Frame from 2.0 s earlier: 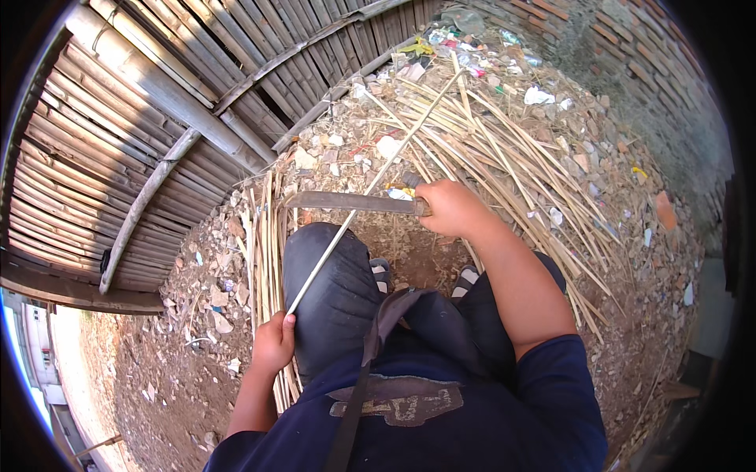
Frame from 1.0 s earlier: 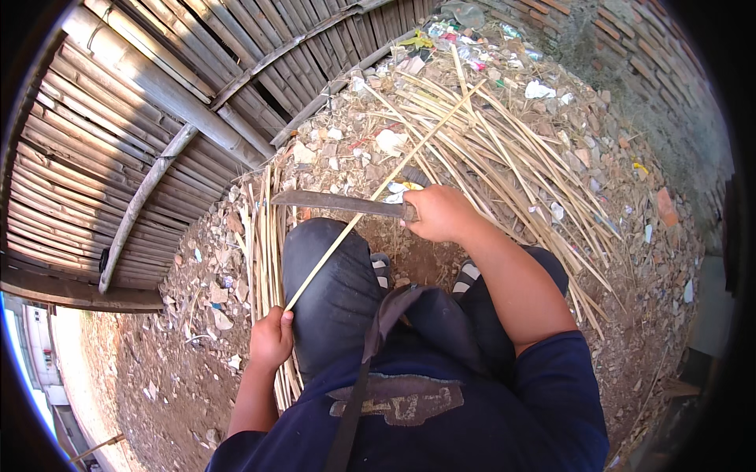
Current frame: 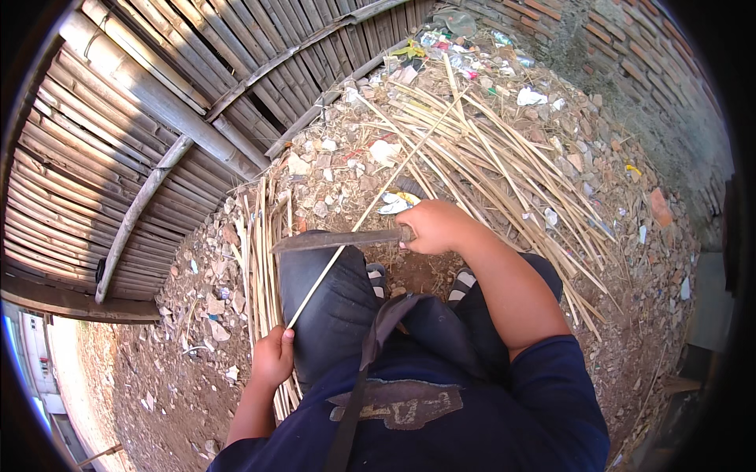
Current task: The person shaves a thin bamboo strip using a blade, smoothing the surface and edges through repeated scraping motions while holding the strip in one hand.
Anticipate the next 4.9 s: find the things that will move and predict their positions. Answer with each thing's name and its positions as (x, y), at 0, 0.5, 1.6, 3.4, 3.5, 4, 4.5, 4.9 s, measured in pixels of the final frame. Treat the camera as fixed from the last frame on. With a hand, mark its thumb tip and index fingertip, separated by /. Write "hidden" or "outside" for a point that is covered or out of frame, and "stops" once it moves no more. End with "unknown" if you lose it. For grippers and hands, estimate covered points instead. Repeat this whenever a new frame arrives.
machete: (348, 238) (377, 175) (533, 211) (514, 252) (508, 262) (547, 242) (537, 277) (538, 211)
thin bamboo strip: (371, 208) (360, 201) (264, 302) hidden hidden hidden hidden hidden
dark brown bamboo strip: hidden hidden hidden (499, 202) (499, 202) (512, 211) (479, 255) (456, 246)
left hand: (290, 330)/(284, 344) (282, 333)/(276, 345) (281, 382)/(282, 387) (270, 378)/(267, 382) (272, 379)/(269, 383) (270, 378)/(268, 376) (271, 378)/(273, 377) (264, 381)/(262, 381)
right hand: (409, 248)/(410, 234) (419, 217)/(422, 204) (537, 231)/(546, 227) (531, 278)/(534, 270) (530, 286)/(533, 275) (554, 267)/(559, 264) (555, 300)/(556, 290) (546, 247)/(551, 237)

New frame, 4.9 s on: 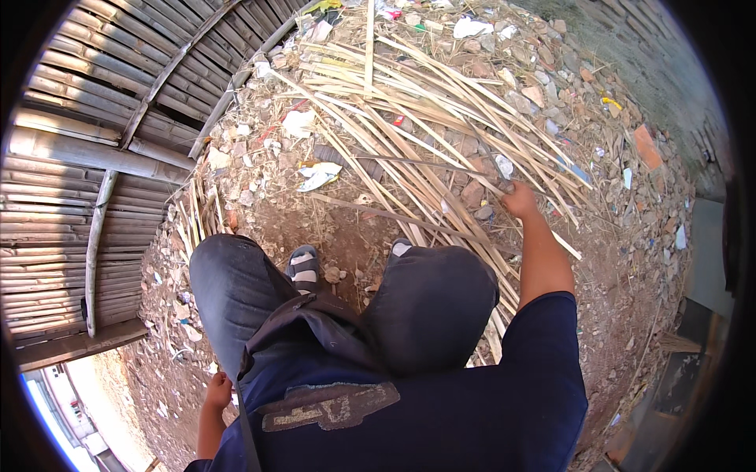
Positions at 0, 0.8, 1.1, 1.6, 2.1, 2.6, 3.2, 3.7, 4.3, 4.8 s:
machete: (489, 157) (475, 180) (444, 171) (337, 188) (279, 185) (269, 217) (241, 222) (202, 165) (238, 226) (229, 244)
thin bamboo strip: (455, 168) (469, 181) (472, 189) (349, 211) (274, 230) (273, 253) (268, 250) (266, 166) (255, 190) (265, 193)
left hand: (229, 377)/(229, 377) (216, 357)/(216, 357) (186, 287)/(184, 280) (213, 220)/(200, 183) (179, 252)/(182, 251) (183, 280)/(191, 273) (157, 259)/(160, 243) (191, 309)/(197, 317) (211, 329)/(216, 339) (213, 329)/(214, 341)
right hand: (503, 199)/(510, 186) (510, 211)/(509, 196) (496, 211)/(496, 193) (441, 255)/(440, 222) (374, 244)/(369, 209) (356, 262)/(347, 224) (339, 272)/(330, 240) (272, 182)/(273, 149) (292, 228)/(295, 206) (290, 238)/(284, 221)

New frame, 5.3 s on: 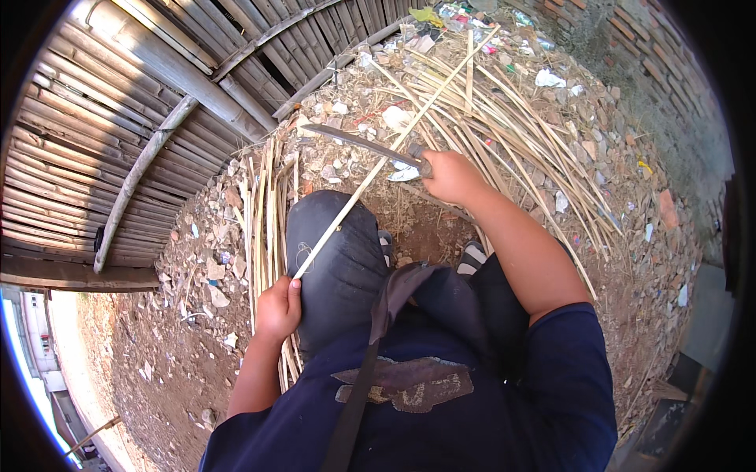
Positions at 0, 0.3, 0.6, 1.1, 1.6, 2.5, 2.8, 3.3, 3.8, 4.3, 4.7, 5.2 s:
machete: (369, 145) (354, 175) (352, 173) (356, 188) (367, 164) (392, 142) (375, 175) (363, 174) (353, 185) (364, 167) (370, 158) (354, 172)
thin bamboo strip: (380, 165) (378, 163) (371, 168) (382, 181) (377, 181) (381, 183) (382, 186) (381, 182) (380, 182) (385, 177) (389, 177) (382, 176)
left hand: (297, 282)/(290, 297) (295, 288)/(291, 306) (294, 292)/(284, 306) (302, 289)/(294, 303) (303, 282)/(292, 295) (301, 290)/(292, 302) (294, 297)/(288, 312) (300, 295)/(292, 305) (300, 294)/(292, 304) (300, 286)/(293, 295) (299, 288)/(290, 298) (298, 290)/(291, 301)
right hand: (428, 180)/(427, 166) (423, 189)/(423, 175) (421, 185)/(416, 168) (425, 202)/(423, 188) (426, 198)/(423, 180) (450, 181)/(444, 165) (441, 200)/(433, 187) (431, 201)/(424, 183) (427, 200)/(420, 185) (432, 192)/(426, 178) (433, 186)/(432, 176) (426, 190)/(421, 173)

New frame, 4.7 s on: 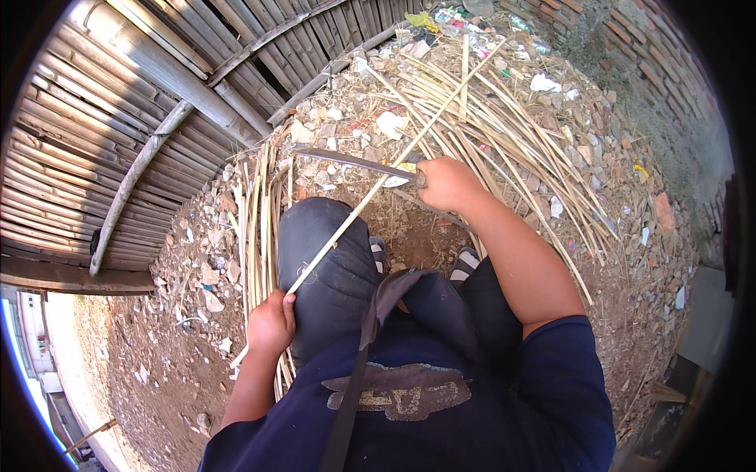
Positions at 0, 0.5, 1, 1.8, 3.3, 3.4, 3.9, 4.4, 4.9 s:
machete: (360, 164) (344, 178) (370, 150) (413, 85) (413, 75) (414, 74) (421, 70) (336, 173) (344, 174)
thin bamboo strip: (380, 183) (373, 182) (370, 168) (380, 178) (383, 188) (386, 186) (388, 169) (366, 183) (370, 184)
left hand: (291, 294)/(282, 304) (290, 296)/(282, 307) (289, 299)/(282, 310) (270, 316)/(264, 320) (273, 307)/(260, 282) (308, 313)/(292, 289) (297, 300)/(290, 300) (291, 299)/(289, 307) (290, 297)/(287, 307)
right hand: (424, 191)/(423, 181) (417, 195)/(411, 179) (429, 182)/(431, 169) (408, 162)/(410, 161) (410, 152)/(405, 147) (406, 153)/(403, 149) (410, 149)/(407, 139) (398, 201)/(402, 185) (403, 204)/(404, 188)

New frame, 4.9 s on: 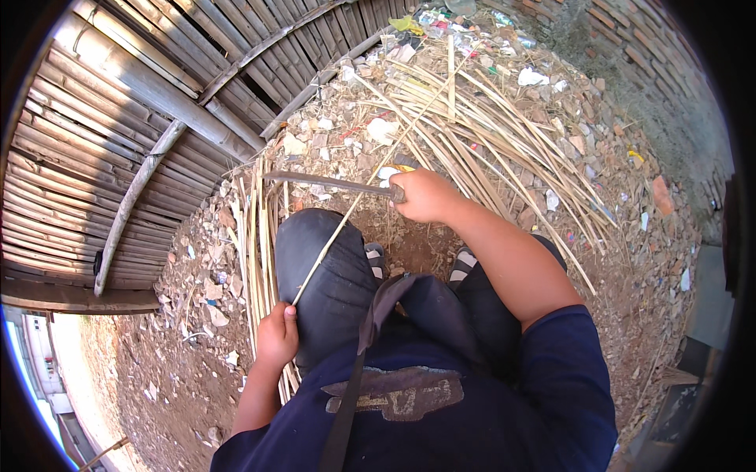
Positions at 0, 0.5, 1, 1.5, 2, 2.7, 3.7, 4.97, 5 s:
machete: (337, 184) (351, 165) (348, 163) (332, 196) (345, 175) (339, 194) (330, 205) (326, 216) (324, 232)
thin bamboo strip: (363, 192) (367, 194) (370, 194) (370, 186) (364, 177) (372, 195) (355, 185) (361, 188) (362, 189)
right hand: (396, 210)/(396, 194) (407, 196)/(404, 184) (401, 196)/(403, 182) (396, 207)/(396, 195) (406, 197)/(407, 183) (400, 209)/(407, 193) (396, 210)/(393, 196) (391, 219)/(393, 206) (387, 229)/(389, 214)

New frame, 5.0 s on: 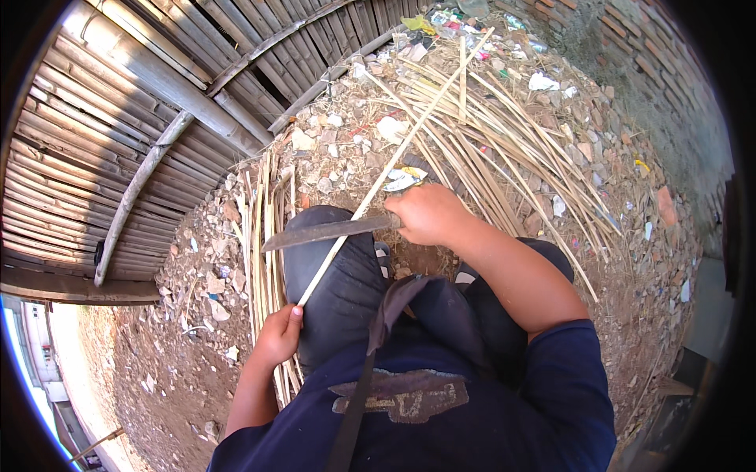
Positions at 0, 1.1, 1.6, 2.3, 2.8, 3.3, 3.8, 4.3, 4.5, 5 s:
machete: (335, 229) (360, 172) (429, 79) (395, 91) (375, 146) (399, 132) (385, 153) (360, 179) (397, 119) (341, 164)
thin bamboo strip: (376, 188) (377, 183) (396, 184) (406, 165) (378, 175) (388, 187) (388, 186) (383, 186) (381, 181) (362, 163)
left hand: (299, 307)/(299, 324) (298, 306)/(299, 326) (292, 324)/(285, 337) (326, 275)/(324, 265) (328, 265)/(329, 271) (334, 267)/(330, 270) (336, 268)/(329, 271) (330, 266)/(326, 271) (327, 264)/(324, 269) (318, 261)/(321, 274)
right hand: (400, 229)/(402, 214) (422, 198)/(424, 185) (423, 159)/(430, 159) (419, 179)/(416, 170) (434, 181)/(436, 167) (449, 170)/(452, 159) (446, 184)/(444, 170) (433, 195)/(430, 182) (442, 164)/(443, 154) (415, 191)/(408, 176)

